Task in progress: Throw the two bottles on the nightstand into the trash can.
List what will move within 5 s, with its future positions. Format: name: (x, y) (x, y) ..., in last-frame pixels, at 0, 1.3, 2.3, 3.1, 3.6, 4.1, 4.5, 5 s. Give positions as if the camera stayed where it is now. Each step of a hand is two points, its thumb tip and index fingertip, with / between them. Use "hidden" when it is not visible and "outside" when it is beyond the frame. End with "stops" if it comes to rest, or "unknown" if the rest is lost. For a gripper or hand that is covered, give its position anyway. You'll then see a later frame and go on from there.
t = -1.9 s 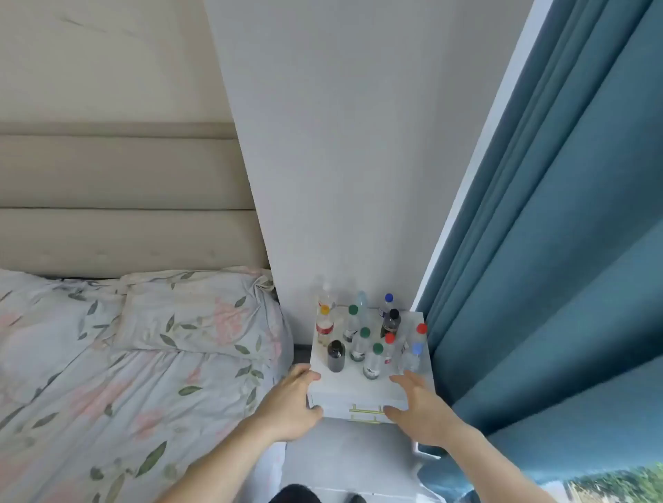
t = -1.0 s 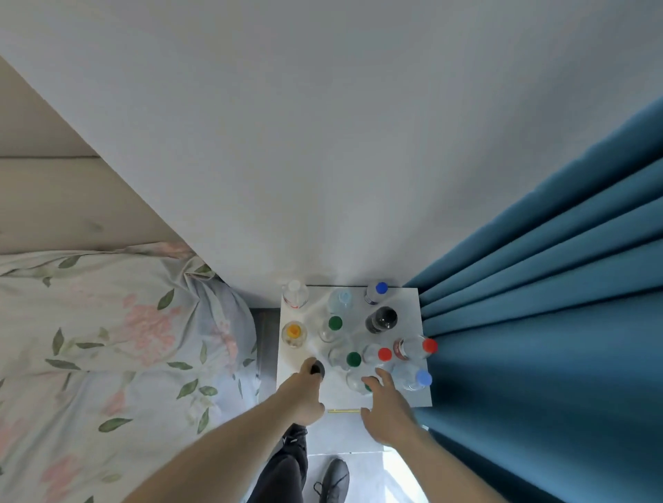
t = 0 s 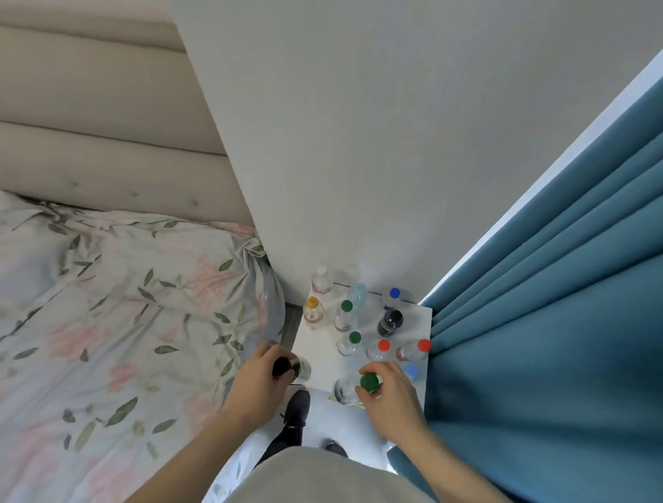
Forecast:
clear bottle with green cap: (354, 388) outside hidden hidden hidden hidden hidden hidden

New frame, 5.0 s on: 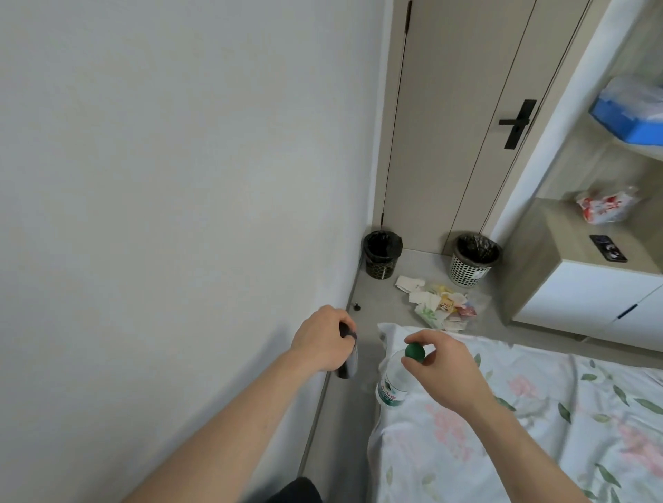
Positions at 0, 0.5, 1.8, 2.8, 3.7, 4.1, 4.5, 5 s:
dark bottle with black cap: (347, 353) (367, 259) (415, 163) (481, 171) (479, 232) (473, 243) (471, 233) (478, 201)
clear bottle with green cap: (399, 376) (404, 263) (436, 162) (504, 176) (487, 230) (481, 239) stops
left hand: (346, 334)/(356, 329) (374, 249)/(382, 248) (412, 172)/(415, 175) (474, 183)/(477, 186) (473, 241)/(476, 242) (469, 249)/(471, 248) (465, 245)/(469, 244) (457, 215)/(457, 214)
right hand: (405, 357)/(405, 342) (410, 266)/(412, 256) (443, 180)/(444, 178) (508, 191)/(507, 192) (491, 241)/(490, 240) (484, 248)/(482, 247) (485, 247)/(481, 244) (489, 212)/(484, 210)

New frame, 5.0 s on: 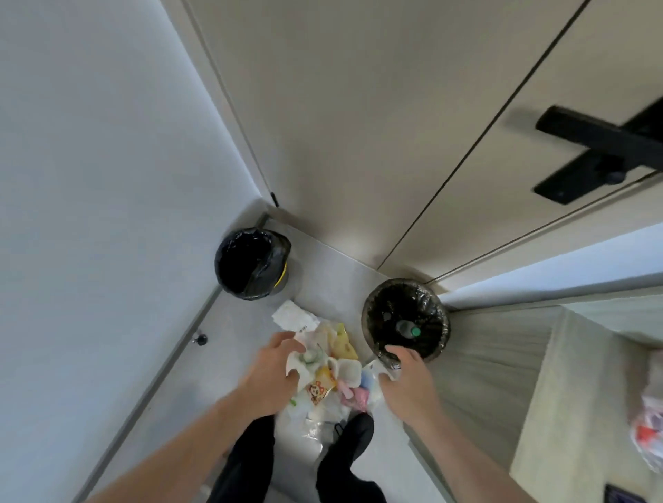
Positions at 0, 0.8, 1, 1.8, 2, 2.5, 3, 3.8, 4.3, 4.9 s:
left hand: (291, 371)/(304, 352) outside outside unknown
right hand: (384, 376)/(386, 348) outside outside outside unknown

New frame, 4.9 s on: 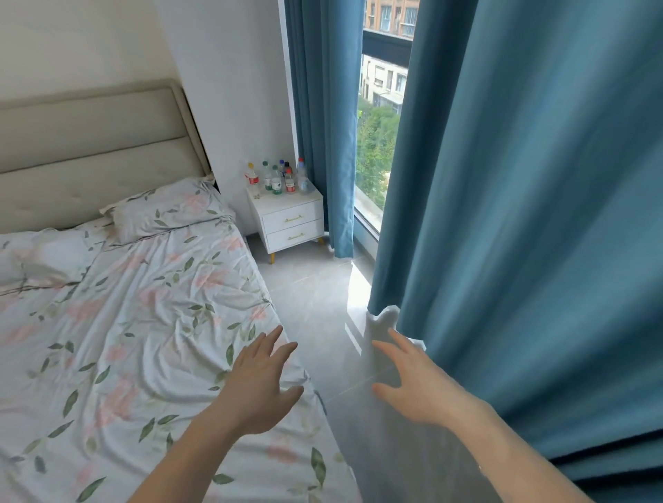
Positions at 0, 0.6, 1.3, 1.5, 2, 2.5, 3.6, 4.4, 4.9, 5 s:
red-label bottle with yellow cap: (253, 179) (253, 179) (253, 179) (253, 179) (253, 179) (253, 179) (253, 179) (257, 179) (256, 165) (259, 161)
clear bottle with light blue cap: hidden (302, 179) (302, 179) (302, 179) (302, 179) (302, 179) (302, 179) (302, 178) (295, 169) (292, 168)
left hand: (303, 379)/(296, 335) (371, 311)/(353, 282) (350, 252)/(329, 232) (326, 223)/(310, 206) (289, 172)/(278, 160) (276, 153)/(264, 146) (254, 150)/(252, 150) (257, 165)/(257, 167) (254, 147)/(258, 147) (256, 144)/(260, 143)
right hand: (372, 379)/(374, 338) (437, 308)/(425, 278) (396, 239)/(381, 221) (369, 216)/(358, 200) (325, 170)/(320, 159) (309, 149)/(305, 143) (292, 148)/(294, 145) (304, 164)/(299, 166) (292, 152)/(291, 151) (289, 150)/(288, 149)

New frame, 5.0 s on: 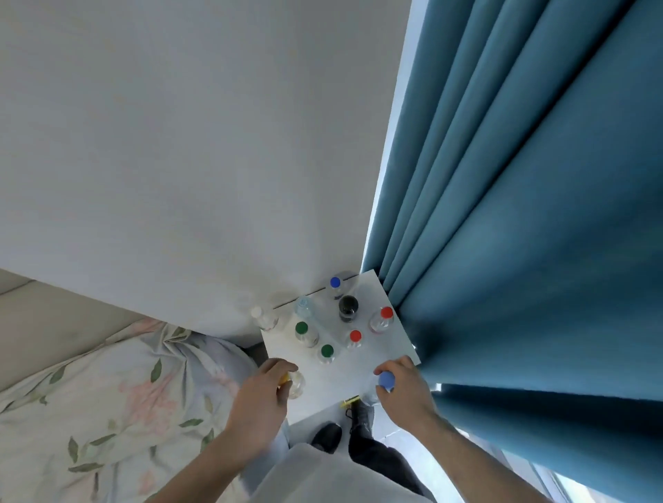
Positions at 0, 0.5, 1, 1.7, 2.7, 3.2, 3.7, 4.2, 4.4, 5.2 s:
red-label bottle with yellow cap: (292, 384) (350, 432) outside hidden hidden hidden hidden hidden hidden hidden
clear bottle with light blue cap: (377, 390) (390, 465) outside hidden hidden hidden hidden hidden hidden hidden
left hand: (284, 384)/(295, 371) (364, 444)/(369, 417) outside unknown
right hand: (380, 386)/(376, 377) (404, 489)/(403, 464) outside unknown

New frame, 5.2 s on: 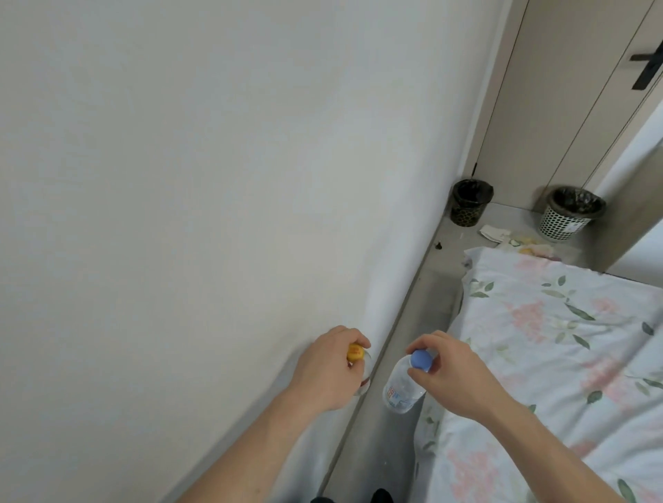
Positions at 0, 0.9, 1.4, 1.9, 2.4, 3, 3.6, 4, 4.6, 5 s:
red-label bottle with yellow cap: (359, 372) (479, 229) (502, 178) (523, 138) (536, 120) (544, 97) (579, 98) (597, 121) (583, 175) (575, 191)
clear bottle with light blue cap: (406, 382) (521, 244) (534, 191) (550, 151) (564, 133) (564, 107) (606, 111) (619, 129) (595, 178) (580, 195)
left hand: (357, 357)/(369, 345) (479, 217)/(491, 215) (504, 166)/(514, 164) (527, 130)/(537, 129) (539, 112)/(548, 112) (548, 91)/(553, 93) (579, 94)/(585, 97) (590, 118)/(596, 122) (579, 172)/(585, 177) (571, 188)/(576, 193)
right hand: (413, 370)/(408, 358) (530, 239)/(532, 230) (540, 186)/(542, 180) (559, 149)/(561, 143) (569, 130)/(571, 126) (571, 106)/(572, 104) (612, 110)/(614, 109) (620, 129)/(621, 130) (596, 180)/(596, 179) (580, 196)/(579, 195)

